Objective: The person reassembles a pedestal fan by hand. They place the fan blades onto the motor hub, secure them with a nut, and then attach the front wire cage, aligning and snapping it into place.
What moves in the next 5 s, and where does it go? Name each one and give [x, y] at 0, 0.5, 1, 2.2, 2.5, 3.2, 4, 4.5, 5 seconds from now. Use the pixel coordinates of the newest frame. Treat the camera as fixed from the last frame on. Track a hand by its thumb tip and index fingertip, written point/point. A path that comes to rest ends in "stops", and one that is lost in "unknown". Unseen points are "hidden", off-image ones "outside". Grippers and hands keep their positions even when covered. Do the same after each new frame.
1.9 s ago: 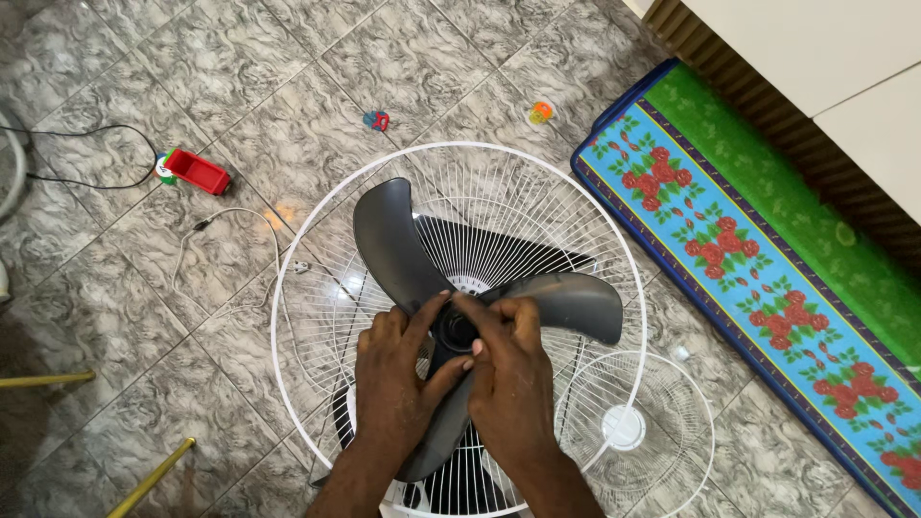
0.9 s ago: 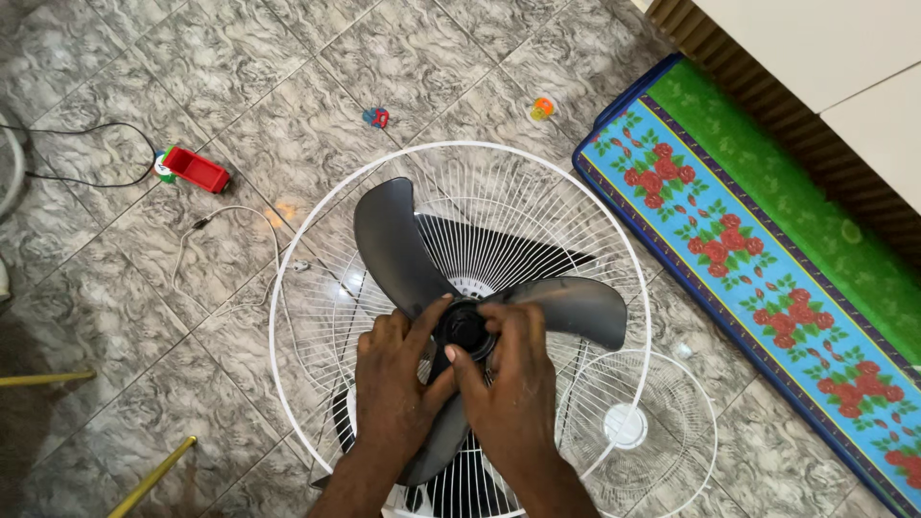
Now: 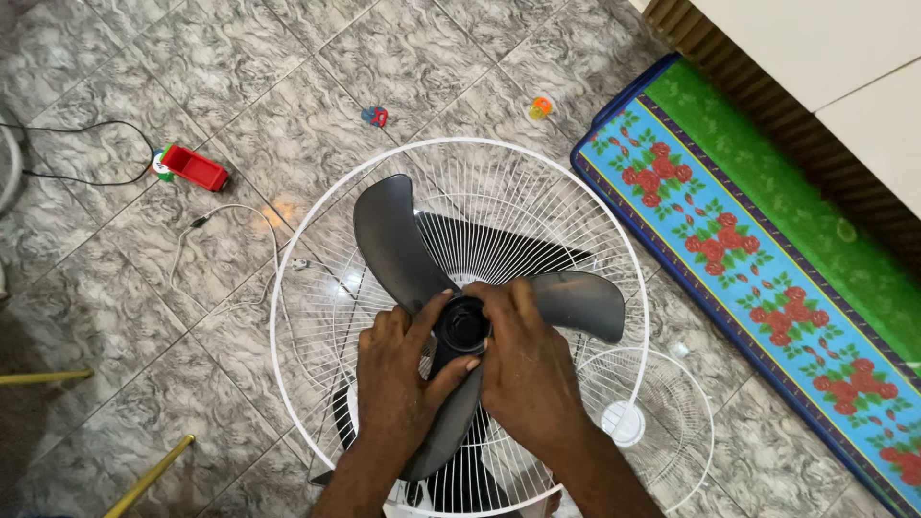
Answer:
black blade nut: [463, 325] [461, 325] [462, 323] [459, 325] [470, 333] [563, 356] [604, 347] [552, 316] [552, 316]
pedestal fan with black blades: [460, 321] [463, 320] [461, 319] [458, 321] [461, 324] [476, 325] [459, 304] [458, 294] [460, 305]
left hand: [480, 363]/[441, 294] [477, 363]/[441, 293] [474, 364]/[442, 292] [479, 366]/[442, 296] [485, 373]/[454, 303] [523, 384]/[523, 322] [540, 385]/[539, 333] [553, 388]/[548, 337] [530, 378]/[520, 327]
right hand: [493, 343]/[476, 298] [478, 342]/[460, 302] [457, 352]/[478, 307] [476, 345]/[465, 327] [484, 353]/[474, 333] [537, 366]/[543, 343] [550, 373]/[566, 331] [557, 385]/[578, 337] [533, 420]/[542, 390]

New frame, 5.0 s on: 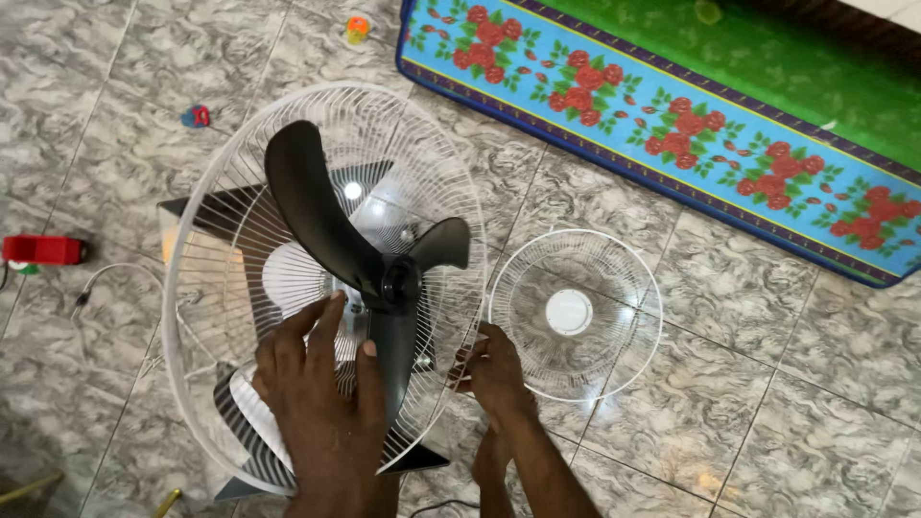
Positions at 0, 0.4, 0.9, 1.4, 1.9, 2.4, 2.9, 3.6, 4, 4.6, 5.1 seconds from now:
white wire front fan cage: [571, 312] [571, 312] [571, 312] [571, 312] [571, 312] [566, 302] [560, 317] [586, 298] [576, 327] [466, 390] [422, 354]
pedestal fan with black blades: [345, 283] [307, 288] [278, 278] stops
left hand: [369, 344]/[337, 298] [304, 358]/[278, 311] [268, 368]/[254, 330] [475, 332]/[477, 285] [514, 281]/[505, 248] [481, 279]/[477, 254] [491, 276]/[482, 262] [630, 351]/[623, 343] [471, 300]/[491, 302] [254, 356]/[292, 353] [116, 231]/[145, 188]
right hand: [470, 359]/[475, 326] [431, 371]/[441, 349] [432, 362]/[440, 345] [525, 316]/[542, 299] [612, 346]/[631, 335] [621, 395]/[639, 376] [640, 379]/[645, 371] [634, 322]/[666, 311] [668, 342]/[657, 345] [629, 323]/[592, 317] [608, 298]/[594, 286]

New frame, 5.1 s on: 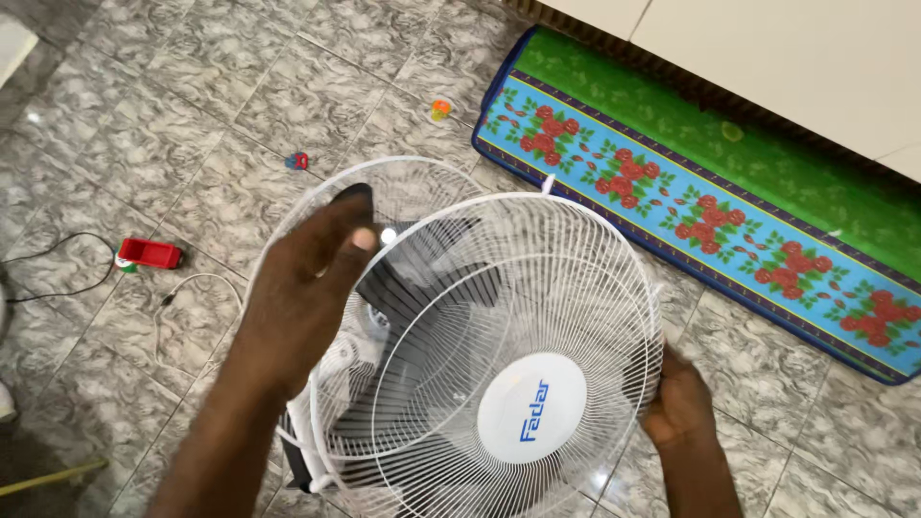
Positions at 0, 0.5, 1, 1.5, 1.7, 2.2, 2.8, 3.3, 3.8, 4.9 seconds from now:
white wire front fan cage: [504, 381] [511, 345] [473, 348] [457, 320] [457, 311] [450, 306] [437, 301] [414, 299] [402, 292] [400, 295]
pedestal fan with black blades: [384, 309] [384, 309] [384, 309] [384, 309] [384, 309] [398, 292] [398, 295] stops
left hand: [363, 240]/[369, 216] [310, 433]/[327, 396] [305, 387]/[317, 370] [311, 316]/[331, 308] [322, 288]/[324, 283] [335, 265]/[307, 238] [308, 265]/[283, 238] [284, 267]/[219, 251] [258, 263]/[215, 260] [261, 261]/[215, 269]
right hand: [655, 355]/[641, 343] [562, 429]/[559, 410] [586, 389]/[567, 381] [564, 304]/[539, 308] [555, 304]/[533, 308] [543, 311]/[523, 317] [540, 308]/[528, 314] [544, 297]/[552, 304] [537, 285]/[551, 295] [557, 233]/[559, 242]

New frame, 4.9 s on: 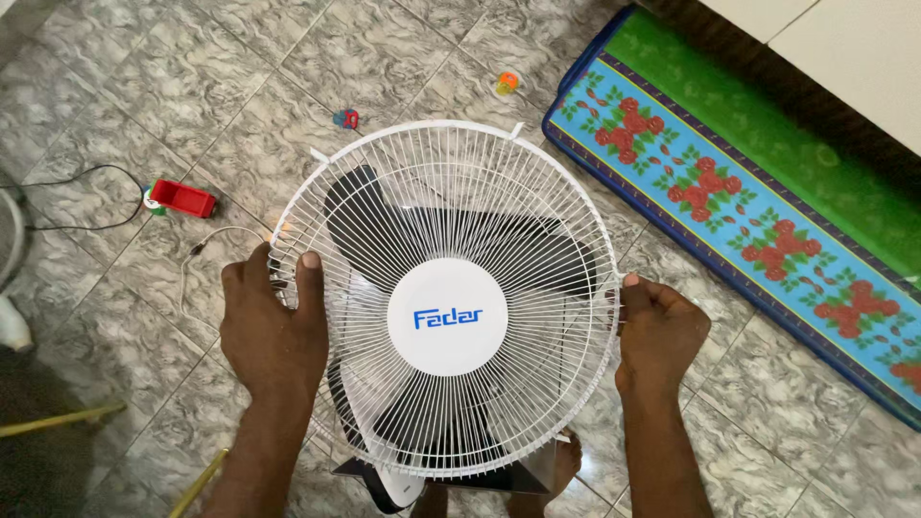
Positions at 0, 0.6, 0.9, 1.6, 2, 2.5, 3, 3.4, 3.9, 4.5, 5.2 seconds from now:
pedestal fan with black blades: [445, 301] [451, 302] [452, 302] [446, 304] [441, 309] [438, 310] [444, 309] [443, 306] [446, 301] [450, 298] [463, 296]
left hand: [313, 257]/[264, 253] [322, 254]/[270, 241] [323, 257]/[271, 244] [315, 255]/[270, 244] [312, 260]/[265, 250] [309, 257]/[266, 245] [315, 255]/[269, 243] [320, 248]/[272, 237] [323, 236]/[276, 223] [319, 242]/[273, 231] [284, 246]/[275, 237]
right hand: [628, 273]/[626, 281] [627, 278]/[626, 293] [625, 277]/[625, 292] [639, 278]/[626, 281] [636, 285]/[632, 284] [634, 297]/[628, 292] [634, 289]/[626, 284] [634, 284]/[630, 290] [625, 292]/[623, 275] [626, 287]/[619, 268] [578, 310]/[619, 260]

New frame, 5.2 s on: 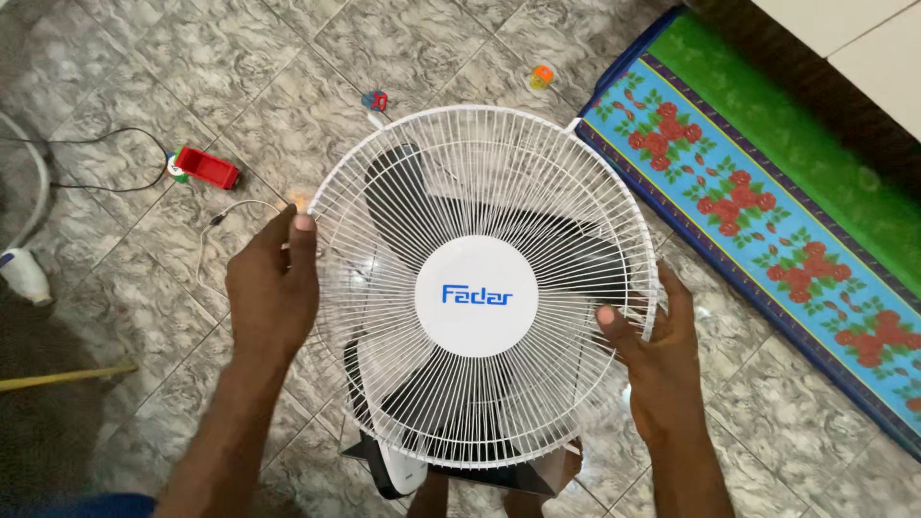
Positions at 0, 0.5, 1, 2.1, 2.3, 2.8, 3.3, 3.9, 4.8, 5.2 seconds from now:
white wire front fan cage: [478, 291] [496, 290] [497, 285] [487, 282] [489, 280] [494, 275] [485, 280] [485, 285] [484, 286] [487, 279]
left hand: [305, 220]/[296, 210] [287, 301]/[289, 279] [299, 302]/[288, 274] [295, 292]/[310, 281] [294, 294]/[303, 275] [327, 357]/[331, 348] [383, 369]/[347, 342] [383, 372]/[327, 342] [382, 364]/[327, 338] [338, 370]/[326, 341]
right hand: [603, 314]/[649, 267] [622, 308]/[657, 270] [622, 309]/[665, 271] [610, 309]/[653, 280] [611, 307]/[656, 277] [615, 301]/[656, 277] [660, 266]/[671, 250] [599, 138]/[594, 122] [609, 145]/[575, 123] [557, 137]/[582, 121]

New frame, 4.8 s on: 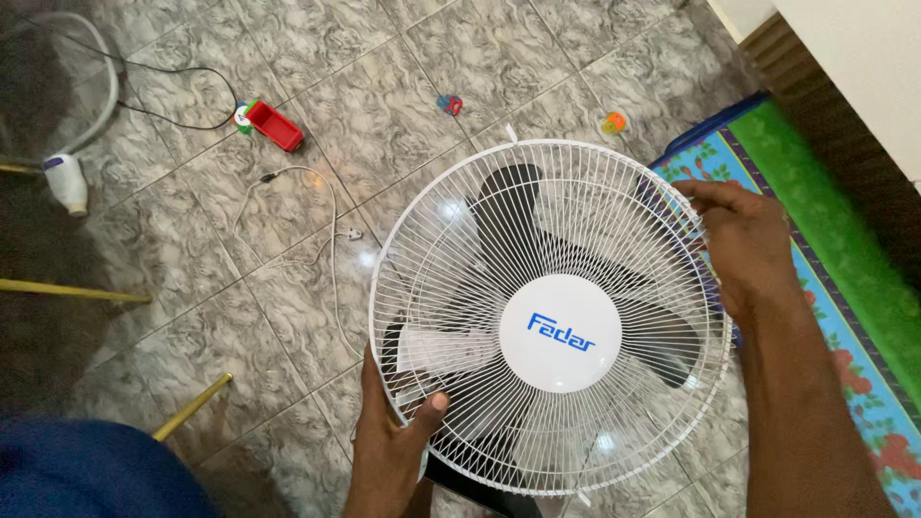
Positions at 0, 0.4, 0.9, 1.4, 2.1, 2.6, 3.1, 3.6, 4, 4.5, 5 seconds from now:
white wire front fan cage: [555, 325] [562, 319] [556, 313] [555, 313] [550, 325] [546, 323] [549, 329] [551, 326] [565, 336] [545, 328] [533, 327]
left hand: [447, 379]/[379, 335] [394, 372]/[375, 337] [406, 426]/[405, 420] [415, 424]/[412, 408] [410, 431]/[415, 420] [411, 433]/[424, 453] [416, 441]/[427, 467] [338, 347]/[308, 319] [549, 191]/[459, 145] [518, 189]/[463, 161] [513, 188]/[457, 161]
right hand: [707, 221]/[677, 191] [667, 202]/[687, 192] [660, 199]/[680, 190] [653, 198]/[677, 187] [655, 215]/[670, 199] [650, 214]/[672, 200] [648, 214]/[670, 186] [654, 214]/[674, 183] [687, 229]/[723, 195] [591, 501]/[573, 505] [577, 499]/[575, 480]

